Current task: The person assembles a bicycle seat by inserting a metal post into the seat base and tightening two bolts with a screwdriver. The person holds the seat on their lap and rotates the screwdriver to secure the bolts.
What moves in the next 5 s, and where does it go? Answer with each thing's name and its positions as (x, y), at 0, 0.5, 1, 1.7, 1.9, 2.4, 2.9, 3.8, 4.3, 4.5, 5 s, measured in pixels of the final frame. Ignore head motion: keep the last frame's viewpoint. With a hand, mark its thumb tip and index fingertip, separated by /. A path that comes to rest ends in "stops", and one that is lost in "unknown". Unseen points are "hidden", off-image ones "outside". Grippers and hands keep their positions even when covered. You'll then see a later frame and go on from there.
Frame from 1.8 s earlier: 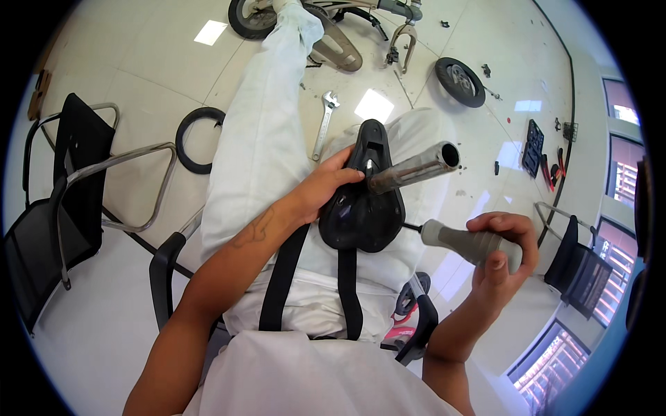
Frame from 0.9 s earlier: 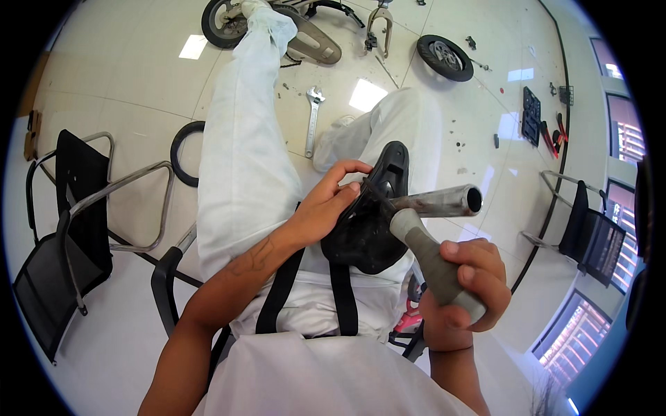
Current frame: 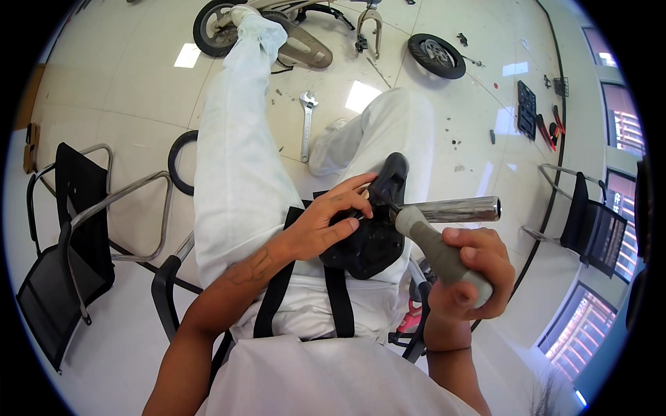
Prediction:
gray-handled screwdriver: (432, 246) (446, 263) (441, 261) (451, 256) (454, 254) (453, 248) (451, 241) (449, 235) (451, 239) (452, 239) (459, 238)
left hand: (357, 226)/(368, 218) (355, 224)/(362, 223) (357, 227)/(364, 222) (358, 229)/(369, 224) (362, 228)/(371, 225) (363, 226)/(368, 227) (366, 228)/(372, 232) (366, 232)/(365, 223) (366, 230)/(366, 226) (366, 232)/(367, 227) (373, 242)/(372, 235)
right hand: (459, 306)/(467, 247) (504, 295)/(494, 259) (500, 291)/(490, 258) (514, 287)/(520, 240) (517, 282)/(520, 239) (510, 285)/(502, 246) (503, 270)/(518, 230) (497, 262)/(517, 222) (504, 263)/(520, 222) (502, 263)/(526, 224) (522, 245)/(513, 214)

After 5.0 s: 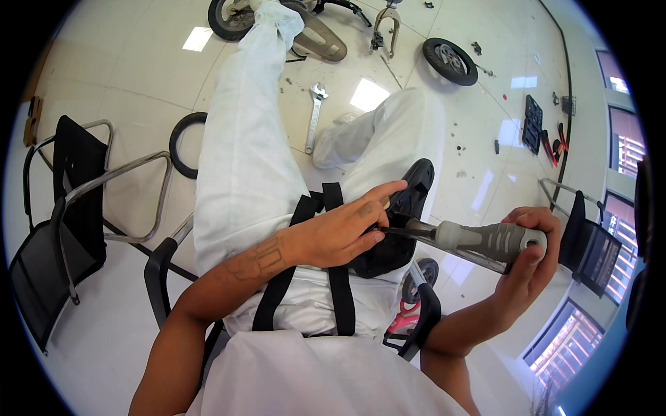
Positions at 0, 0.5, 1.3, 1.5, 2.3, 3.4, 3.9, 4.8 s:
gray-handled screwdriver: (472, 240) (468, 248) (456, 253) (462, 251) (461, 252) (445, 270) (443, 269) (439, 258)
right hand: (535, 251)/(524, 222) (500, 271)/(525, 231) (477, 319)/(536, 235) (517, 288)/(546, 225) (522, 299)/(543, 219) (491, 342)/(520, 248) (423, 353)/(499, 271) (418, 292)/(504, 250)

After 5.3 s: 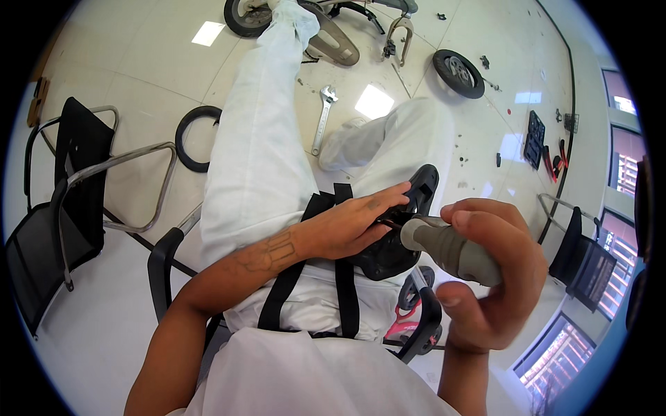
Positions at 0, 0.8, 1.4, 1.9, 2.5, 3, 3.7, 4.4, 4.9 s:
gray-handled screwdriver: (441, 244) (446, 235) (429, 242) (434, 215) (432, 223) (433, 207) (427, 209) (419, 201) (421, 201)
left hand: (378, 229)/(410, 199) (382, 230)/(406, 197) (382, 228)/(407, 193) (383, 225)/(403, 187) (379, 223)/(402, 192) (377, 222)/(404, 182) stops
right hand: (413, 296)/(467, 223) (439, 260)/(498, 228) (449, 282)/(445, 275) (420, 235)/(463, 196) (474, 254)/(464, 236) (458, 229)/(466, 186) (455, 228)/(453, 177) (455, 214)/(430, 180) (417, 210)/(441, 156)

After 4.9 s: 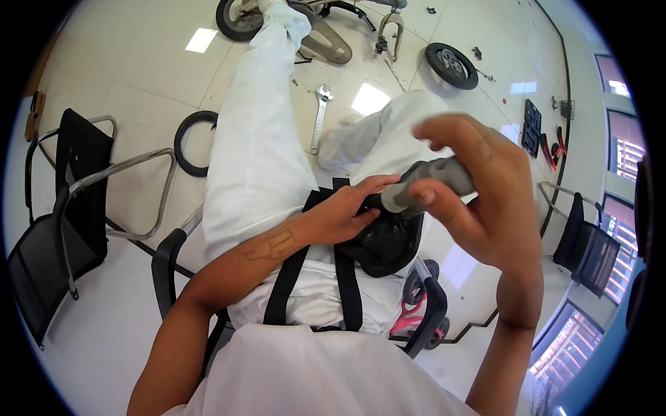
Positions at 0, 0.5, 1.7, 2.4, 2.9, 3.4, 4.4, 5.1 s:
gray-handled screwdriver: (418, 184) (427, 180) (426, 190) (428, 174) (430, 175) (428, 177) (425, 179) (424, 188)
right hand: (414, 192)/(435, 139) (425, 186)/(447, 145) (425, 216)/(431, 164) (449, 180)/(453, 142) (434, 198)/(434, 152) (438, 197)/(432, 155) (423, 203)/(419, 155) (440, 217)/(430, 171)

